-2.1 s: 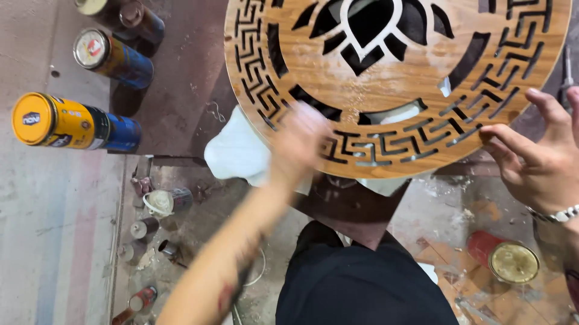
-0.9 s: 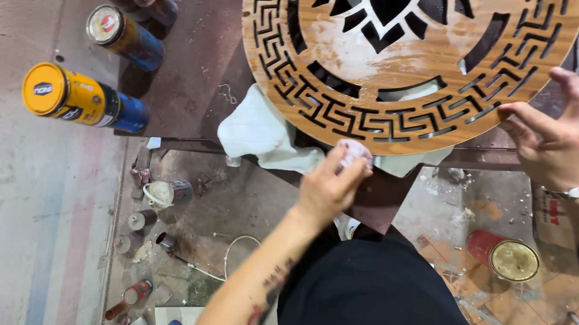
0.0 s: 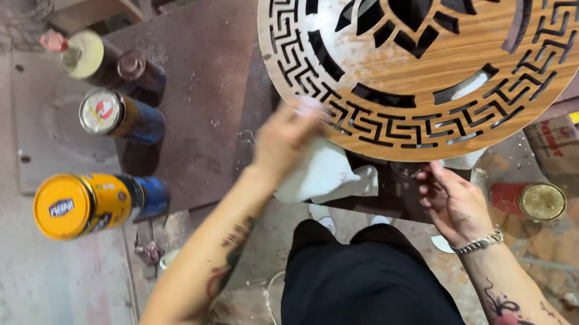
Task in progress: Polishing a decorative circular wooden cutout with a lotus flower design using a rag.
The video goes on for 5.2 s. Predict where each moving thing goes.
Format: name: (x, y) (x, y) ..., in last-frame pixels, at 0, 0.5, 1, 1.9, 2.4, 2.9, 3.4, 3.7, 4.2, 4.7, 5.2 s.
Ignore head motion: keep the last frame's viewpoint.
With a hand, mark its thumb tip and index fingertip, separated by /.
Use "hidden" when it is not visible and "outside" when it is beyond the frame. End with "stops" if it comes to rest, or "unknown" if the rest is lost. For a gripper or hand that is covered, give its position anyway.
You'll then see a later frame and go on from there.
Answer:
round wooden lotus cutout panel: (421, 32) (411, 34) (401, 24) (410, 21) (433, 22) (435, 15) (436, 16) (438, 12) (446, 6) (454, 6) (463, 5)
small crumpled pink-white rag: (308, 108) (292, 103) (326, 119) (300, 108) (385, 128) (348, 119) (401, 131) (354, 118) (409, 113) (360, 100) (439, 98)
left hand: (321, 122)/(326, 110) (306, 115)/(306, 108) (328, 140)/(343, 121) (319, 115)/(313, 104) (399, 140)/(404, 130) (366, 127)/(361, 118) (421, 146)/(423, 137) (376, 124)/(379, 125) (427, 127)/(426, 124) (373, 109)/(370, 99) (448, 117)/(452, 109)
right hand: (438, 165)/(428, 169) (440, 164)/(433, 168) (464, 144)/(459, 151) (460, 151)/(456, 164) (399, 182)/(421, 166) (445, 152)/(446, 164) (441, 146)/(446, 163) (437, 149)/(442, 164) (445, 142)/(451, 158) (450, 148)/(456, 159) (450, 145)/(455, 159)

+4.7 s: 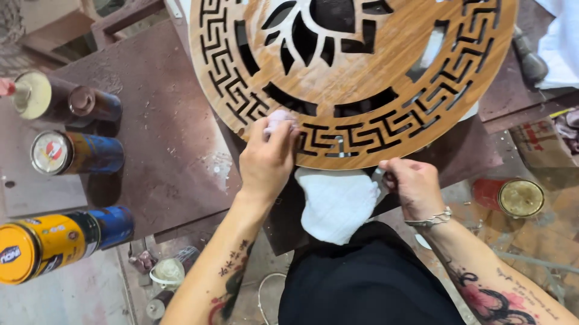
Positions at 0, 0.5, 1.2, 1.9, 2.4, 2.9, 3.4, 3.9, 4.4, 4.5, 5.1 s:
round wooden lotus cutout panel: (351, 32) (358, 30) (347, 33) (349, 33) (349, 30) (335, 30) (344, 25) (338, 25) (352, 28) (358, 28) (358, 35)
small crumpled pink-white rag: (282, 123) (359, 117) (349, 121) (341, 129) (378, 122) (386, 107) (412, 92) (382, 109) (385, 123) (337, 146) (245, 145)
left hand: (296, 131)/(291, 121) (370, 135)/(371, 128) (360, 136)/(360, 125) (354, 137)/(347, 133) (386, 140)/(385, 134) (398, 126)/(406, 115) (421, 111)/(423, 103) (393, 124)/(399, 112) (398, 136)/(400, 130) (347, 160)/(352, 152) (262, 155)/(261, 142)
right hand: (384, 162)/(388, 174) (383, 160)/(387, 174) (382, 167)/(383, 182) (379, 173)/(380, 188) (385, 170)/(386, 183) (382, 172)/(380, 183) (388, 170)/(387, 182) (389, 168)/(391, 182) (393, 167)/(394, 179) (393, 167)/(397, 180) (395, 165)/(400, 179)

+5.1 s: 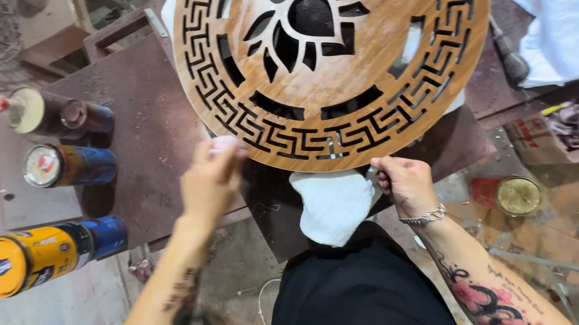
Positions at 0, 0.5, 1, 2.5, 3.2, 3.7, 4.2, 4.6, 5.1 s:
round wooden lotus cutout panel: (329, 36) (308, 43) (312, 44) (314, 31) (314, 31) (314, 31) (331, 28) (328, 21) (331, 25)
small crumpled pink-white rag: (226, 147) (212, 141) (212, 139) (214, 136) (216, 136) (230, 133) (344, 162) (351, 163) (345, 138)
left hand: (244, 156)/(242, 143) (231, 144)/(224, 139) (229, 142)/(225, 137) (232, 140)/(227, 135) (233, 138)/(229, 134) (251, 139)/(247, 132) (357, 177)/(364, 167) (366, 178)/(368, 166) (356, 151)/(365, 146)
right hand: (374, 160)/(379, 173) (333, 141)/(334, 139) (343, 140)/(349, 132) (309, 163)/(307, 147) (335, 194)/(330, 175) (373, 188)/(375, 178) (393, 143)/(404, 161) (390, 144)/(400, 163) (384, 152)/(396, 169)

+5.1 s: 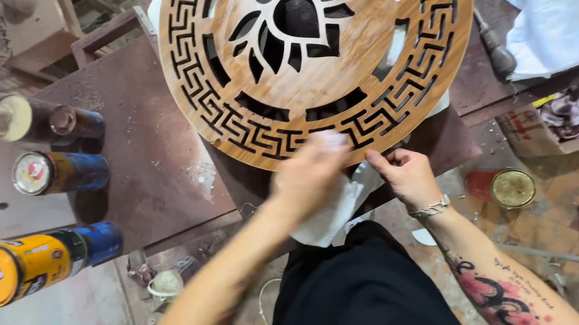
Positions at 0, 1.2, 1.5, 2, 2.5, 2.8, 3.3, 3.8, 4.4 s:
round wooden lotus cutout panel: (314, 36) (317, 40) (308, 40) (294, 37) (288, 40) (293, 35) (299, 40) (312, 40) (303, 46)
small crumpled pink-white rag: (329, 142) (196, 114) (243, 132) (265, 105) (294, 106) (284, 114) (303, 111) (240, 116) (256, 140)
left hand: (340, 154)/(348, 149) (210, 113)/(206, 118) (255, 142)/(256, 128) (281, 116)/(280, 107) (306, 122)/(302, 112) (289, 126)/(292, 120) (317, 115)/(312, 119) (250, 124)/(255, 115) (269, 148)/(271, 133)
right hand: (369, 155)/(382, 171) (403, 124)/(405, 142) (405, 110)/(410, 127) (399, 104)/(404, 124) (395, 107)/(397, 126) (397, 113)/(398, 129) (401, 113)/(404, 131) (411, 113)/(415, 128) (405, 111)/(407, 126)

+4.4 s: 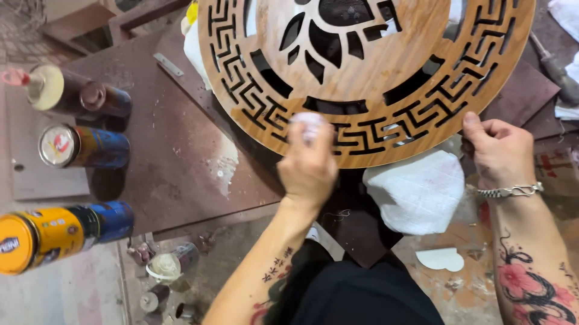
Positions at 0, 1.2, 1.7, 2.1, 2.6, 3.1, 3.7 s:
round wooden lotus cutout panel: (365, 32) (379, 33) (376, 30) (374, 17) (376, 32) (364, 17) (362, 26)
small crumpled pink-white rag: (308, 125) (336, 158) (336, 152) (224, 133) (282, 107) (393, 107) (377, 110)
left hand: (319, 135)/(324, 120) (347, 166)/(344, 159) (347, 160)/(349, 151) (233, 135)/(230, 128) (292, 109)/(298, 101) (390, 118)/(390, 115) (385, 122)/(394, 108)
right hand: (470, 117)/(469, 134) (484, 110)/(483, 128) (479, 109)/(482, 127) (477, 109)/(478, 123) (482, 111)/(483, 130) (485, 92)/(484, 111) (491, 97)/(485, 122)

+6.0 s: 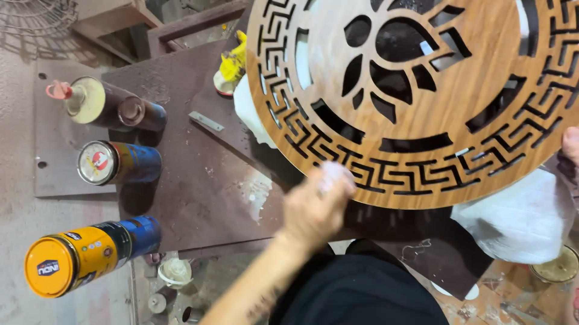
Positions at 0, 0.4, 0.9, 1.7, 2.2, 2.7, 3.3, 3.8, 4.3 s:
round wooden lotus cutout panel: (416, 54) (400, 52) (408, 50) (404, 46) (409, 51) (401, 48) (391, 50) (392, 49) (407, 50)
small crumpled pink-white rag: (336, 177) (303, 149) (289, 158) (262, 142) (270, 140) (305, 183) (306, 149) (375, 175) (315, 137)
left hand: (337, 171)/(338, 164) (322, 164)/(323, 161) (286, 157)/(292, 151) (273, 154)/(280, 150) (283, 144)/(277, 140) (309, 185)/(312, 179) (326, 152)/(330, 147) (373, 175)/(377, 166) (331, 147)/(328, 139)
right hand: (563, 132)/(538, 138) (542, 135)/(542, 159) (546, 131)/(545, 152) (539, 128)/(537, 147) (541, 134)/(539, 155) (534, 129)/(534, 147) (526, 124)/(523, 143) (531, 121)/(530, 139) (542, 121)/(540, 141)

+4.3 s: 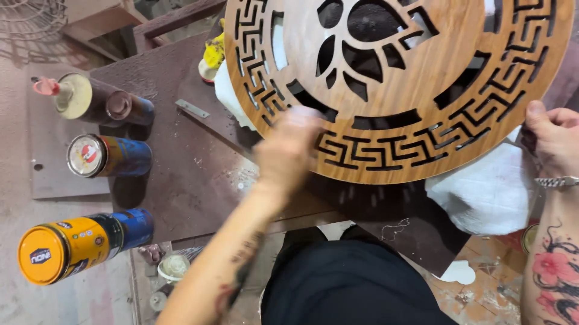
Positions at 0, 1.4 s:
round wooden lotus cutout panel: (396, 38) (368, 33)
small crumpled pink-white rag: (304, 118) (332, 147)
left hand: (320, 128)/(317, 120) (343, 165)/(343, 151)
right hand: (533, 103)/(532, 124) (401, 187)/(404, 167)

